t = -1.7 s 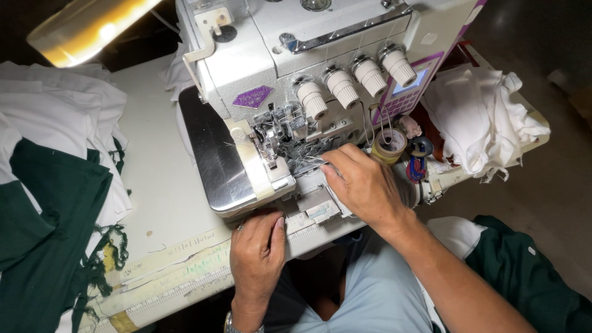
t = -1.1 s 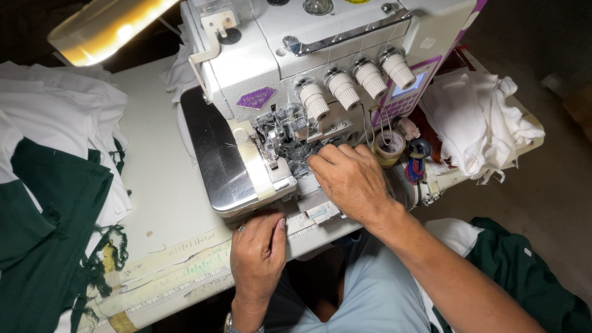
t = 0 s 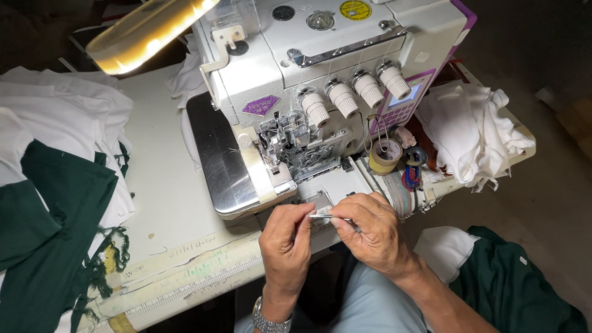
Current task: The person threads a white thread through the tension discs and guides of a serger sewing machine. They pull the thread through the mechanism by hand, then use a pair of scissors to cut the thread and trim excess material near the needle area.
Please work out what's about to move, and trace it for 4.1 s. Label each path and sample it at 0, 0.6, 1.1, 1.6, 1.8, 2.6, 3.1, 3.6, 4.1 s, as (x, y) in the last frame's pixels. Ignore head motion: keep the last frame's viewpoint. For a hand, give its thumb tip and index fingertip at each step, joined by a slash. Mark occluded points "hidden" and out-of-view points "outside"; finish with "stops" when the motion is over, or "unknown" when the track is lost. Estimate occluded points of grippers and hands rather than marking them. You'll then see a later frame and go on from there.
metal tweezers: (329, 216) (324, 209) (320, 212) (323, 206) (326, 172) (309, 159) (305, 158) stops
left hand: (310, 214)/(314, 207) (306, 206)/(312, 205) (305, 210)/(310, 206) (308, 216)/(308, 205) (279, 215)/(283, 210) (273, 226)/(281, 214) stops
right hand: (335, 219)/(331, 212) (331, 214)/(328, 205) (327, 215)/(325, 208) (332, 209)/(328, 205) (336, 175)/(330, 173) (321, 163)/(315, 159) (318, 162)/(313, 160) (316, 160)/(313, 158) (313, 161)/(309, 156)

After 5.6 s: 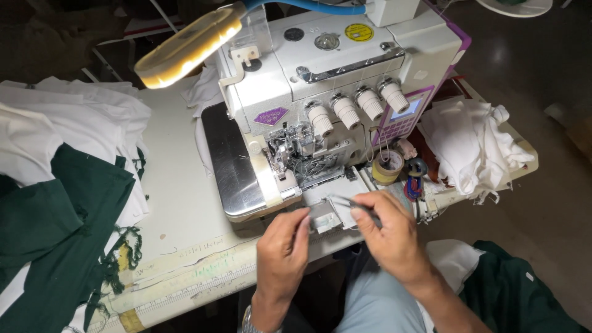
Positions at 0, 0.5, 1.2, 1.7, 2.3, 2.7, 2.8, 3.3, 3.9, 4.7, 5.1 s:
metal tweezers: (354, 204) (307, 184) (327, 210) hidden hidden hidden hidden hidden hidden (585, 99) hidden
blue and red thread scissors: (414, 183) (414, 183) (414, 183) (414, 183) (414, 183) (412, 173) (414, 175) (390, 276) (357, 267) (512, 131) (442, 11)
white thread: hidden hidden (303, 188) (329, 252) (385, 231) (337, 255) (330, 253) (331, 256) (327, 256) (304, 215) (302, 218)
left hand: (307, 221)/(310, 211) (290, 226)/(292, 217) (307, 201)/(317, 212) (322, 266)/(325, 257) (308, 232)/(320, 224) (318, 241)/(321, 237) (315, 241)/(319, 237) (311, 237)/(319, 235) (314, 235)/(317, 235) (304, 232)/(306, 227) (299, 233)/(302, 226)
right hand: (354, 213)/(353, 203) (308, 189)/(312, 185) (330, 213)/(329, 210) (346, 237)/(339, 241) (459, 222)/(451, 211) (401, 178)/(418, 163) (407, 183)/(421, 170) (377, 267)/(373, 249) (343, 269)/(342, 270) (520, 96)/(518, 100) outside

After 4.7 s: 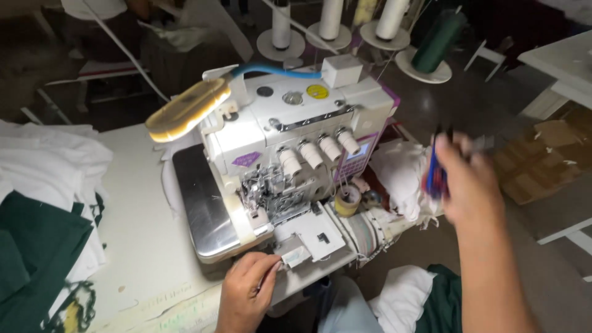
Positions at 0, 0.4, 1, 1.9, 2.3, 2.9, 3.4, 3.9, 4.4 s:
metal tweezers: (479, 144) hidden hidden hidden hidden (341, 278) (314, 273) (308, 275) (319, 225)
blue and red thread scissors: (436, 168) (377, 81) (369, 92) stops
white thread: (278, 250) (276, 252) (275, 249) (276, 249) (277, 249) (282, 252) (287, 261) (283, 265) (307, 225)
left hand: (278, 266)/(280, 260) (274, 267)/(276, 260) (274, 264)/(276, 258) (277, 263)/(279, 256) (274, 265)/(276, 258) (289, 270)/(296, 265) (286, 267)/(294, 264) (286, 269)/(295, 265) (266, 279)/(261, 259)
right hand: (438, 142)/(438, 145) (388, 53)/(387, 62) (357, 145)/(360, 149) (368, 140)/(369, 140) (375, 150)/(371, 145) (354, 288)/(337, 267) (313, 280)/(310, 265) (306, 281)/(301, 268) (327, 236)/(321, 226)

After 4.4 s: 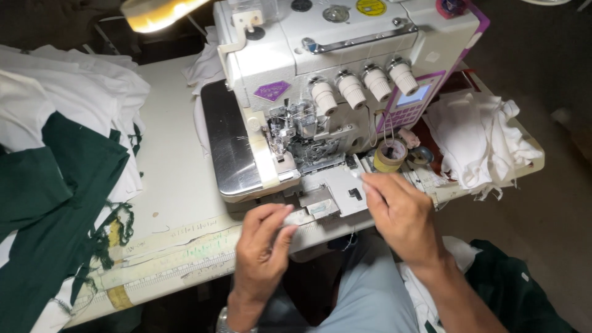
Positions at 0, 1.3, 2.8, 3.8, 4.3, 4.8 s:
metal tweezers: (358, 177) (314, 146) stops
white thread: (344, 176) (311, 143) stops
left hand: (293, 226)/(290, 206) (282, 213)/(284, 207) stops
right hand: (366, 190)/(361, 179) (328, 152)/(316, 145) (326, 155)/(314, 147) (326, 151)/(313, 144) (327, 154)/(313, 144) (327, 156)/(314, 144)

